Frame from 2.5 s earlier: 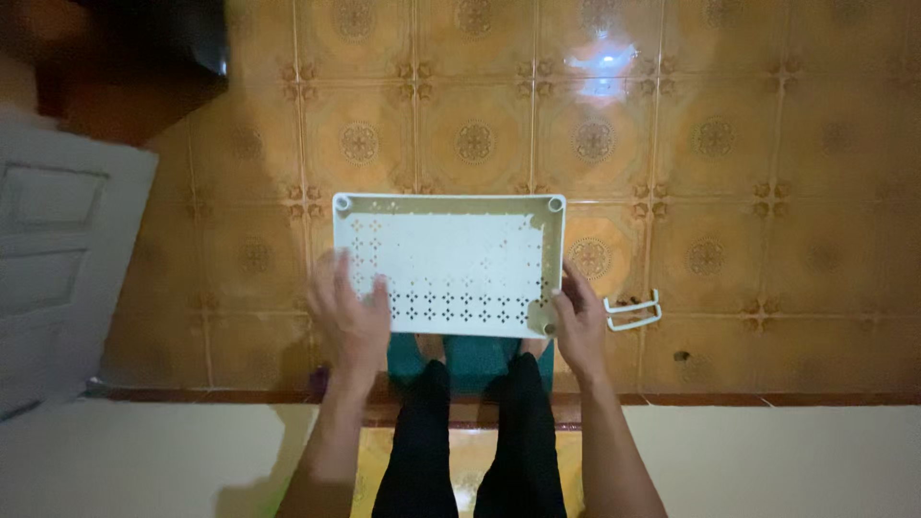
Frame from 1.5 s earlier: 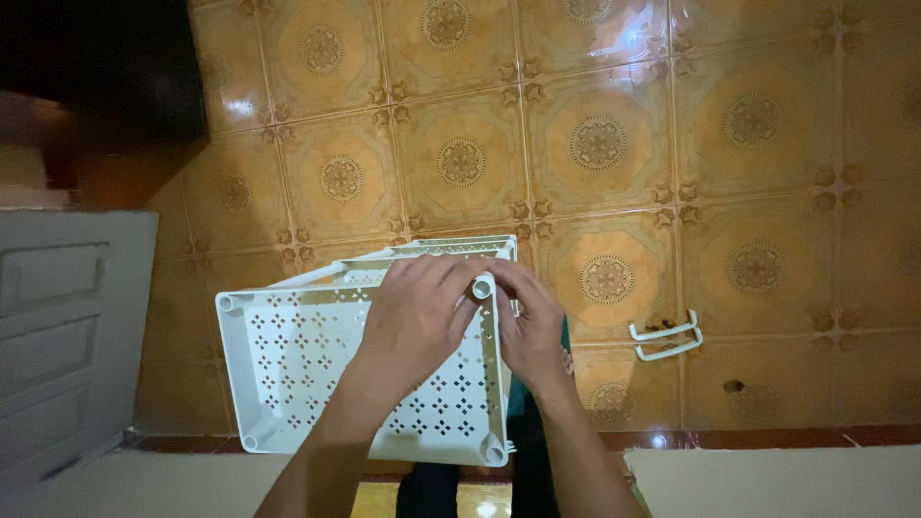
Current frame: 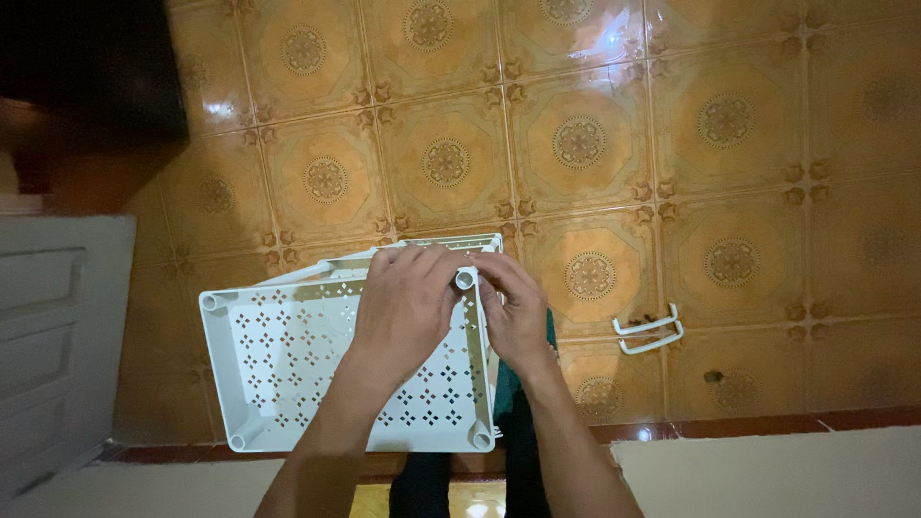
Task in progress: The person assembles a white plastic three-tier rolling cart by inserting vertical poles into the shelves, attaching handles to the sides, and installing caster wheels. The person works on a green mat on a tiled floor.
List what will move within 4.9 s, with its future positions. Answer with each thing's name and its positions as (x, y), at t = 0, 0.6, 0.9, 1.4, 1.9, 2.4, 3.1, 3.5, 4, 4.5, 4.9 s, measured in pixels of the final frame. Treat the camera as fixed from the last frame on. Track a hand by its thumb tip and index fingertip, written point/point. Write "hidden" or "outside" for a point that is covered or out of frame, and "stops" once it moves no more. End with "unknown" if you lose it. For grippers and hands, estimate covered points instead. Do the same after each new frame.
white plastic tiered cart: (350, 345) (348, 345) (345, 345) (341, 345) (338, 345) (372, 386) (374, 381) (375, 377) (326, 354) (337, 354) (355, 347)
left hand: (454, 289)/(467, 260) (450, 293)/(464, 261) (454, 293)/(466, 264) (454, 294)/(463, 263) (451, 297)/(466, 266) (452, 300)/(458, 269) (449, 296)/(449, 275) (452, 295)/(450, 275) (450, 297)/(457, 273) (459, 294)/(455, 253) (484, 429)/(472, 394)
right hand: (479, 277)/(472, 260) (474, 279)/(468, 262) (474, 279)/(469, 262) (474, 280)/(468, 262) (475, 283)/(465, 266) (473, 282)/(466, 267) (469, 287)/(462, 270) (471, 285)/(462, 271) (474, 286)/(468, 270) (490, 293)/(489, 264) (526, 393)/(518, 369)

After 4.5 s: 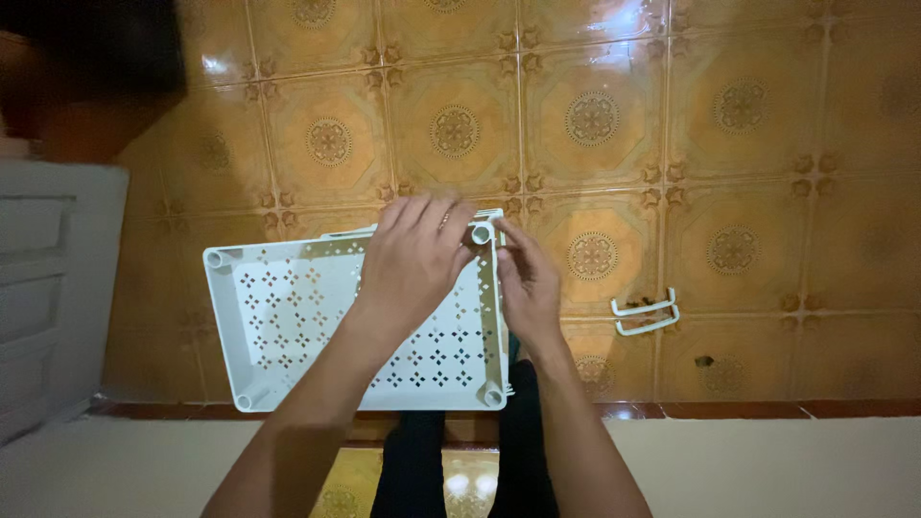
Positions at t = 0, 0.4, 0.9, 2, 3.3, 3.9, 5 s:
white plastic tiered cart: (345, 309) (363, 310) (383, 308) (387, 311) (340, 388) (336, 377) (340, 386)
left hand: (472, 251)/(470, 207) (495, 383)/(484, 347) (506, 375)/(515, 364) (504, 365)/(520, 350) (343, 446)/(307, 429) (335, 417)/(322, 399) (339, 423)/(324, 407)
right hand: (499, 255)/(499, 227) (532, 355)/(525, 331) (527, 335)/(536, 318) (530, 333)/(535, 311) (319, 474)/(267, 445) (318, 452)/(297, 439) (315, 459)/(291, 455)

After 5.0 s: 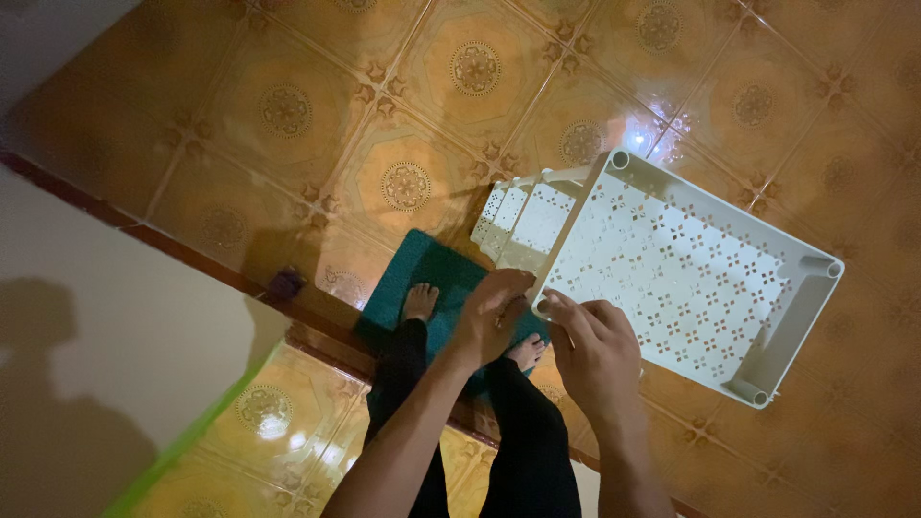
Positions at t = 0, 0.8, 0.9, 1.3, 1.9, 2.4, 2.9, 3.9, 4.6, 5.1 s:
white plastic tiered cart: (669, 273) (673, 278) (675, 279) (705, 300) (696, 328) (700, 333) (699, 336) (710, 322) (715, 308) (697, 291)
left hand: (524, 300)/(529, 279) (513, 285)/(529, 274) (515, 280)/(532, 272) (558, 331)/(577, 308) (574, 300)/(588, 267) (578, 300)/(592, 275) (573, 299)/(588, 275) (557, 279)/(555, 251) (589, 233)/(599, 188) (708, 353)/(710, 307)
right hand: (546, 317)/(545, 300) (549, 313)/(546, 298) (548, 313)/(546, 297) (573, 277)/(615, 252) (580, 316)/(632, 286) (576, 308)/(602, 282) (575, 305)/(612, 287) (635, 295)/(657, 272) (749, 336)/(771, 320) (737, 353)/(749, 342)

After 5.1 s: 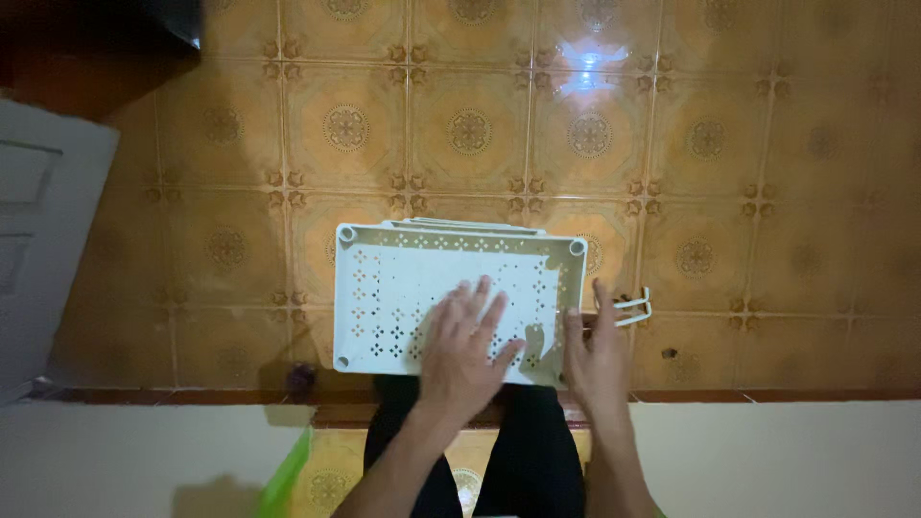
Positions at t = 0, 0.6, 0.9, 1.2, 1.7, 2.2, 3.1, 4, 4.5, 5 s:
white plastic tiered cart: (453, 295) (456, 251) (454, 249) (449, 245) (405, 291) (378, 298) (359, 304) (386, 287) (396, 271) (413, 250)
left hand: (519, 338)/(498, 291) (538, 295)/(521, 251) (537, 294)/(522, 250) (537, 295)/(520, 250) (542, 229)/(551, 191) (529, 229)/(543, 208) (514, 223)/(543, 204) (524, 286)/(496, 227) (531, 284)/(506, 231) (546, 269)/(522, 214)
right hand: (572, 311)/(596, 285) (574, 262)/(566, 252) (576, 260)/(569, 245) (575, 261)/(568, 246) (542, 245)/(546, 216) (517, 233)/(516, 211) (512, 233)/(511, 211) (540, 291)/(550, 265) (551, 284)/(560, 256) (566, 270)/(570, 243)

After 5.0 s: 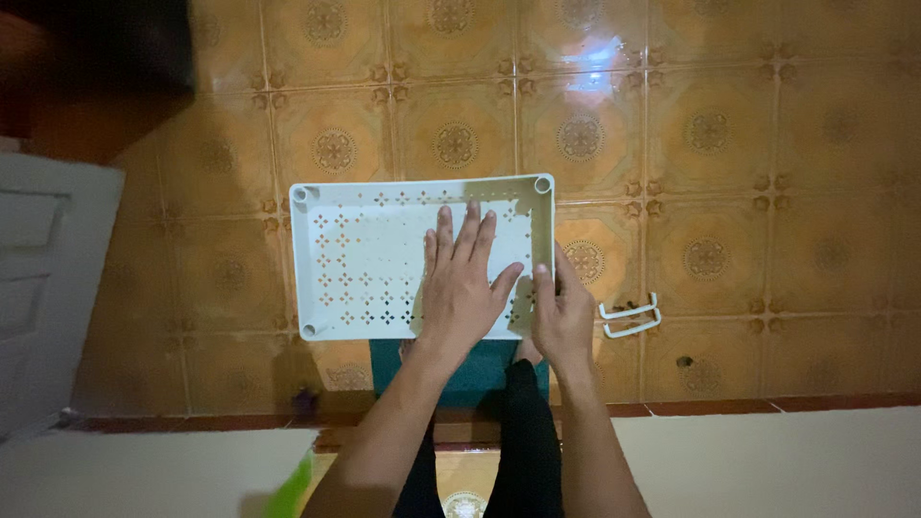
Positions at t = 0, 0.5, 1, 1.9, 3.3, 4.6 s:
white plastic tiered cart: (422, 259) (406, 244) (409, 217) stops
white U-shaped plastic handle: (633, 329) (633, 329) (633, 329) (633, 329) (661, 345) (571, 238)
left hand: (521, 267)/(489, 211) (515, 260)/(486, 216) (567, 326)/(567, 296) (735, 402)/(751, 381) (726, 377)/(732, 367) (589, 362)/(588, 323)
right hand: (541, 266)/(547, 236) (536, 258)/(549, 230) (642, 330)/(642, 303) (737, 411)/(755, 415) (725, 379)/(723, 375) (600, 346)/(600, 314)

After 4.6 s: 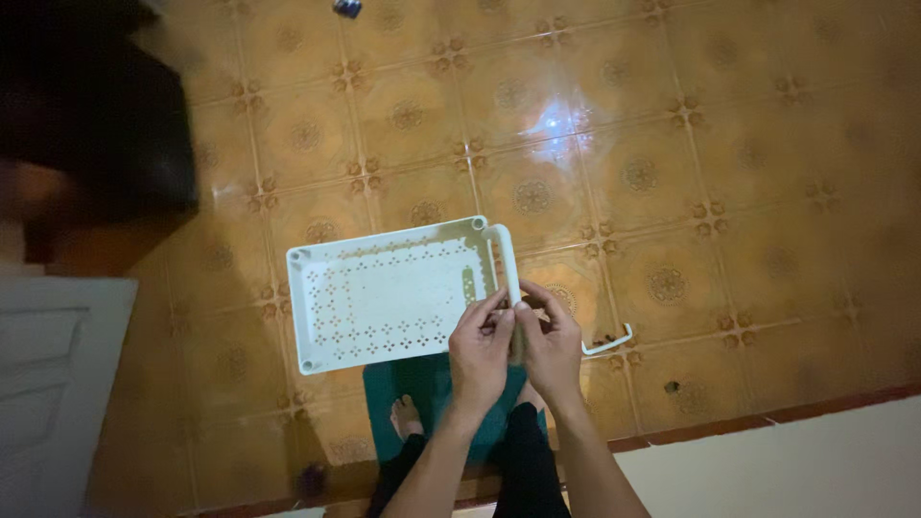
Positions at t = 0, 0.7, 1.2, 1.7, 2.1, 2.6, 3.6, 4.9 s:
white plastic tiered cart: (391, 295) (391, 295) (410, 310) (405, 309) (396, 306) (385, 271) (387, 258) (394, 263)
white U-shaped plastic handle: (511, 269) (512, 273) (515, 271) (517, 273) (510, 273) (512, 269) (507, 249) (502, 251)
left hand: (512, 313)/(509, 287) (458, 240)/(456, 222) (462, 210)/(466, 191) (462, 215)/(466, 198) (463, 219)/(467, 201) (457, 238)/(459, 215) (492, 310)/(490, 293) (493, 310)/(482, 276)
right hand: (521, 305)/(518, 284) (496, 271)/(497, 252) (493, 266)/(495, 245) (498, 267)/(499, 254) (496, 267)/(497, 252) (502, 268)/(500, 258) (509, 285)/(504, 297) (518, 300)/(516, 288)

